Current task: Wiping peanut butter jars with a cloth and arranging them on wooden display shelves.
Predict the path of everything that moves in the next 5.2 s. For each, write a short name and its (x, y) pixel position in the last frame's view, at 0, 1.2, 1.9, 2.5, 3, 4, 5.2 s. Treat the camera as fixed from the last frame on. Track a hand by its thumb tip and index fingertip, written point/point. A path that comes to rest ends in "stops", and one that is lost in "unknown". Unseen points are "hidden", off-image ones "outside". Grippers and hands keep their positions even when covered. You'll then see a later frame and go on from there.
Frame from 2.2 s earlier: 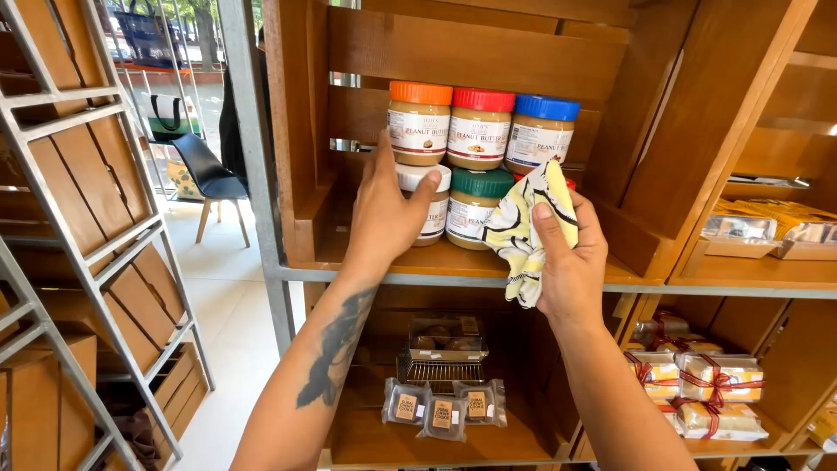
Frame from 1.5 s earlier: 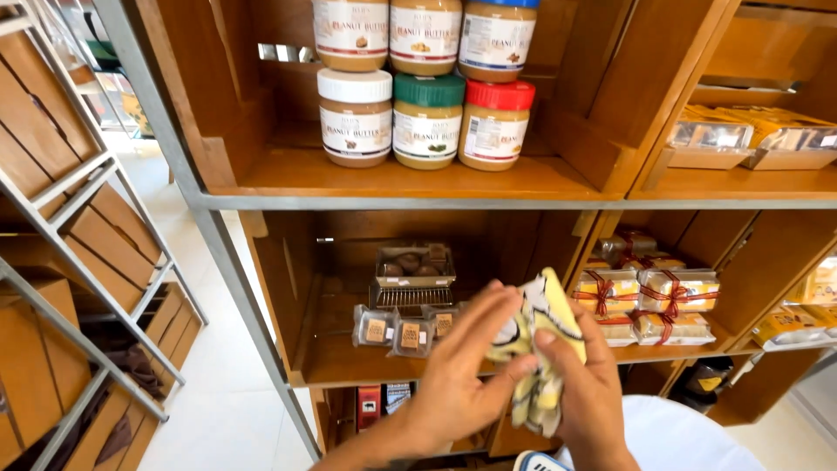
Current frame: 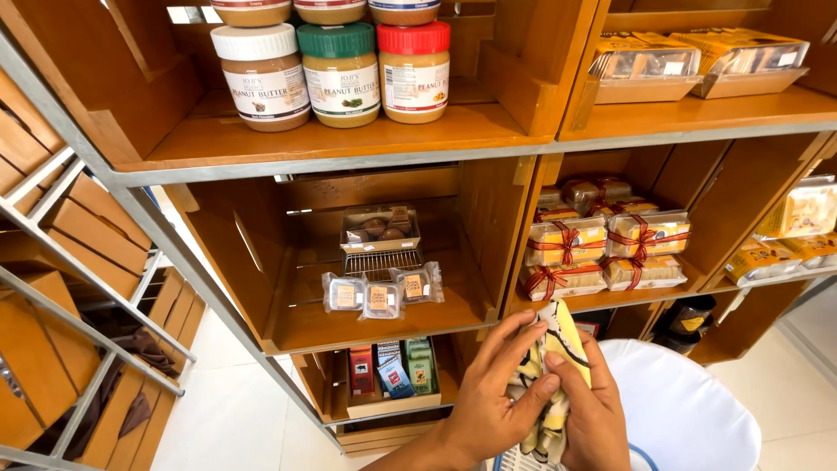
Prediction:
yellow and white patterned cloth: (556, 373) (552, 385) (537, 367) (555, 380) (583, 380) (620, 425) outside
left hand: (555, 379)/(546, 327) (551, 388)/(544, 336) (529, 384)/(533, 314) (530, 346)/(572, 301) (559, 348)/(610, 325) (608, 367)/(666, 371) outside
right hand: (556, 363)/(555, 328) (556, 375)/(558, 341) (534, 372)/(528, 337) (543, 411)/(563, 361) (570, 404)/(585, 382) (601, 446)/(613, 433) outside

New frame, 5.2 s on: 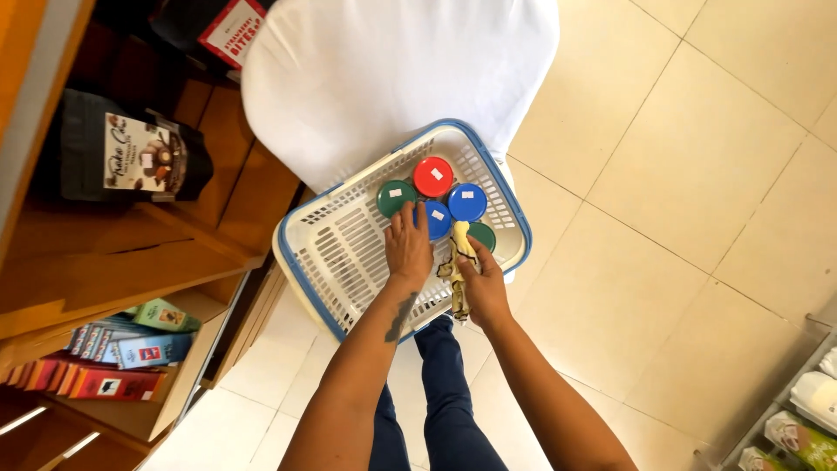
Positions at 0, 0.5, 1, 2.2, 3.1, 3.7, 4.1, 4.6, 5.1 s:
yellow and white patterned cloth: (459, 268) (467, 271) (342, 311) hidden hidden hidden hidden hidden hidden
blue-lidded peanut butter jar: (435, 218) (416, 236) (359, 318) hidden hidden hidden hidden hidden hidden
left hand: (430, 247)/(420, 204) (430, 256)/(404, 213) (414, 331)/(353, 263) unknown
right hand: (464, 256)/(472, 234) (472, 264)/(481, 242) (383, 329)/(342, 307) unknown

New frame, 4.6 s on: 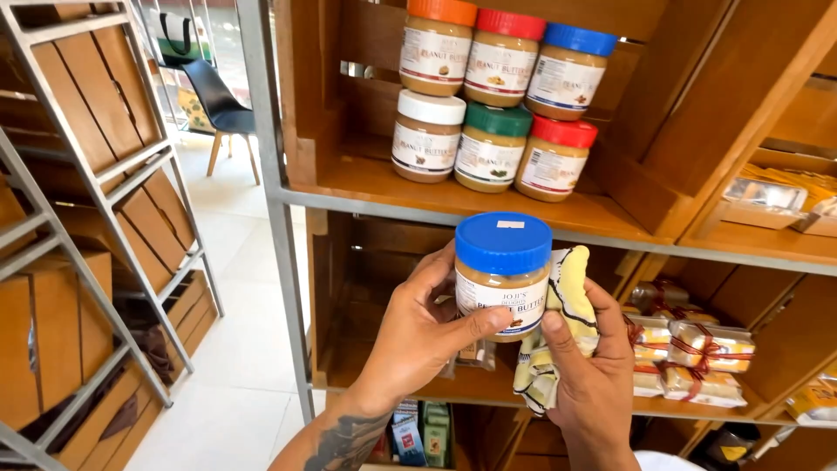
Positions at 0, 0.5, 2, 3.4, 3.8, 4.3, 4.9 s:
yellow and white patterned cloth: (565, 317) (558, 281) (715, 182) (594, 130) (505, 99) outside (408, 15)
blue-lidded peanut butter jar: (502, 276) (496, 237) (641, 195) hidden (539, 204) stops
white-lidded peanut butter jar: (426, 136) (426, 136) (426, 136) (426, 136) (427, 136) (415, 164) (401, 163)
orange-lidded peanut butter jar: (435, 47) (435, 47) (435, 47) (435, 47) (435, 47) (435, 47) (404, 88)
left hand: (506, 323)/(490, 244) (493, 279)/(477, 208) (588, 198)/(612, 145) (495, 171)/(489, 95) (443, 152)/(392, 76) (405, 114)/(358, 78) (407, 187)/(357, 139)
right hand: (551, 323)/(571, 279) (542, 289)/(566, 252) (646, 218)/(680, 161) (586, 144)/(603, 100) (503, 99)/(505, 71) (498, 45)/(450, 27) (399, 64)/(408, 42)

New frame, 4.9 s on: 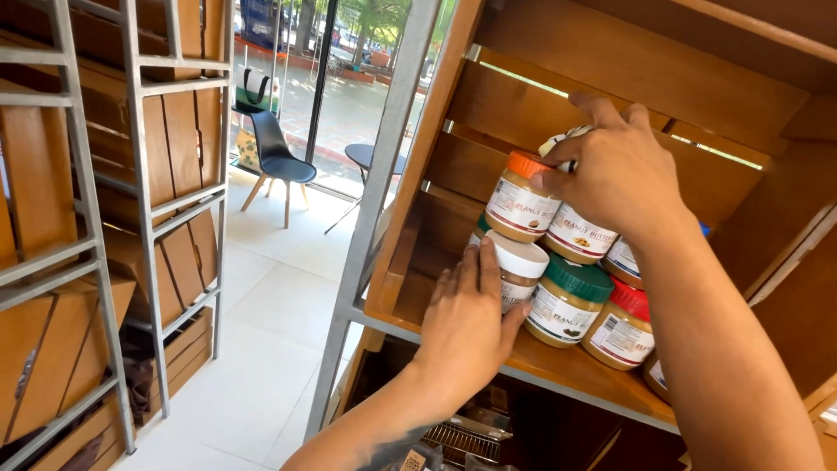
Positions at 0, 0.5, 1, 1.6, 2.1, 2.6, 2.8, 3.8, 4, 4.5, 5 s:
yellow and white patterned cloth: (562, 141) (558, 142) (565, 141) (586, 140) (573, 142) (582, 141) (583, 140) (722, 200) outside (834, 337) (710, 247)
blue-lidded peanut butter jar: (657, 374) (657, 374) (657, 374) (657, 374) (657, 374) (657, 374) (657, 374) (657, 374) (657, 374) (740, 368) (791, 366)
white-lidded peanut butter jar: (513, 273) (515, 271) (518, 273) (516, 266) (523, 269) (524, 272) (528, 275) (545, 279) (546, 277) (584, 274) (584, 274)
orange-lidded peanut butter jar: (523, 198) (525, 195) (529, 197) (532, 196) (537, 197) (543, 195) (543, 196) (546, 190) stops
left hand: (522, 304)/(479, 244) (517, 293)/(483, 221) (516, 295)/(484, 226) (514, 291)/(479, 221) (519, 294)/(485, 223) (522, 296)/(487, 225) (525, 299)/(492, 228) (533, 307)/(504, 226) (533, 303)/(504, 232) (589, 302)/(578, 237) (603, 294)/(609, 255)
right hand: (541, 183)/(552, 163) (539, 176)/(550, 163) (550, 176)/(557, 161) (587, 167)/(567, 159) (561, 179)/(568, 168) (566, 175)/(575, 162) (569, 173)/(577, 162) (742, 221)/(734, 189) (825, 302)/(811, 283) (784, 364)/(802, 337) (706, 282)/(682, 263)

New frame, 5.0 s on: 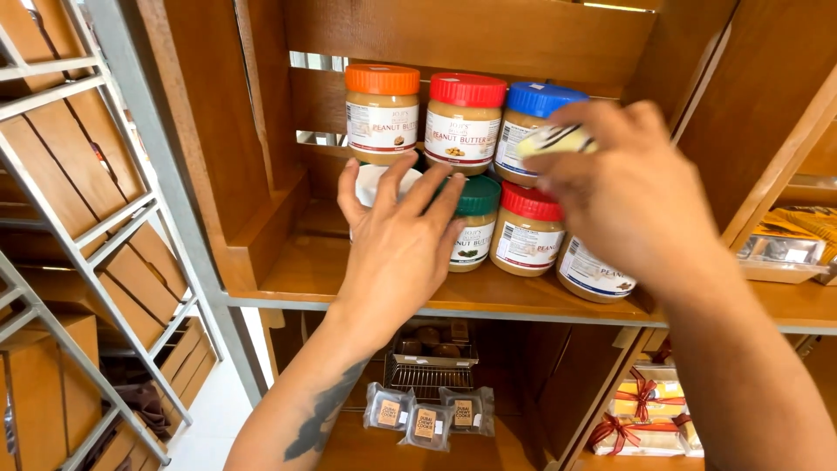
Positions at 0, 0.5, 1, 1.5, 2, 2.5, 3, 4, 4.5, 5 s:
yellow and white patterned cloth: (556, 141) (675, 159) (656, 196) (657, 93) (609, 180) (605, 177) (603, 176) (562, 104) (502, 162) (537, 155)
blue-lidded peanut butter jar: (598, 266) (598, 266) (616, 239) (616, 231) stops
red-lidded peanut butter jar: (528, 232) (528, 232) (528, 232) (557, 237) (553, 237) (557, 228) (559, 236) (421, 224) (429, 232) (433, 234)
red-lidded peanut butter jar: (463, 123) (463, 123) (463, 123) (463, 123) (463, 123) (463, 123) (463, 123) (463, 123) (477, 126) (511, 112)
blue-lidded peanut butter jar: (534, 128) (534, 128) (534, 128) (534, 128) (551, 140) (550, 135) (552, 132) (535, 125) stops
left hand: (458, 220)/(455, 177) (476, 226)/(470, 187) (529, 242)/(532, 198) (552, 238)/(551, 198) (557, 240)/(555, 204) (570, 246)/(571, 226) (571, 269)/(581, 231) (447, 237)/(377, 172) (456, 241)/(385, 174) (454, 243)/(394, 173)
right hand: (558, 181)/(535, 166) (652, 188)/(661, 170) (633, 235)/(645, 220) (606, 117)/(638, 95) (544, 120)/(599, 117) (543, 114)/(595, 113) (545, 114)/(578, 135) (539, 63)/(571, 39) (460, 122)/(508, 94) (498, 100)/(555, 83)

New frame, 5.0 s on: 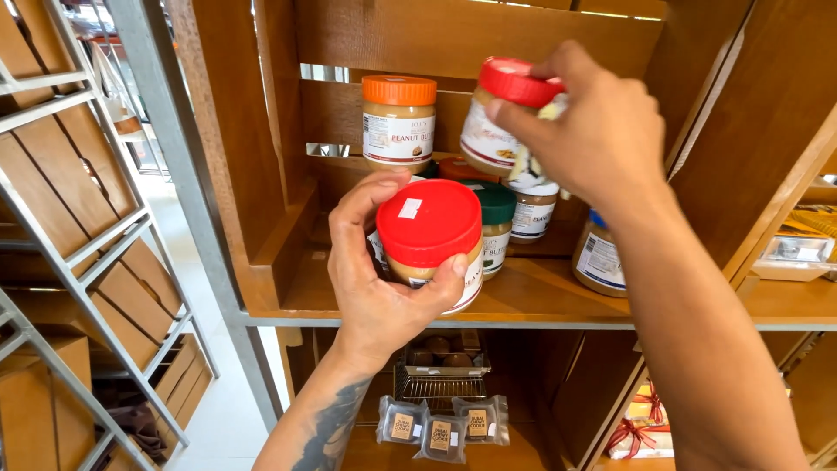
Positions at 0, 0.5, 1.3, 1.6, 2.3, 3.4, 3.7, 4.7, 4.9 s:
yellow and white patterned cloth: (534, 160) (608, 254) (573, 279) (562, 259) (538, 216) (599, 132) (607, 130) (581, 114) (574, 108)
red-lidded peanut butter jar: (430, 246) (431, 246) (426, 252) (419, 254) (387, 255) (398, 263) (466, 255) (474, 259) (474, 259)
red-lidded peanut butter jar: (507, 118) (564, 213) (537, 248) (548, 257) stops
green-lidded peanut butter jar: (492, 232) (492, 232) (492, 232) (492, 232) (467, 219) (502, 125) (511, 124) (493, 118) (482, 113)
left hand: (455, 258)/(389, 189) (457, 259)/(389, 189) (452, 266)/(386, 194) (440, 268)/(373, 197) (404, 263)/(327, 195) (412, 272)/(351, 200) (501, 281)/(470, 235) (428, 155)/(361, 95) (419, 155)/(380, 117)
right hand: (491, 105)/(549, 85) (556, 220)/(615, 186) (530, 257)/(565, 207) (526, 218)/(544, 170) (476, 215)/(483, 172) (532, 110)/(542, 75) (537, 109)/(529, 56) (518, 96)/(530, 47) (510, 89)/(519, 43)

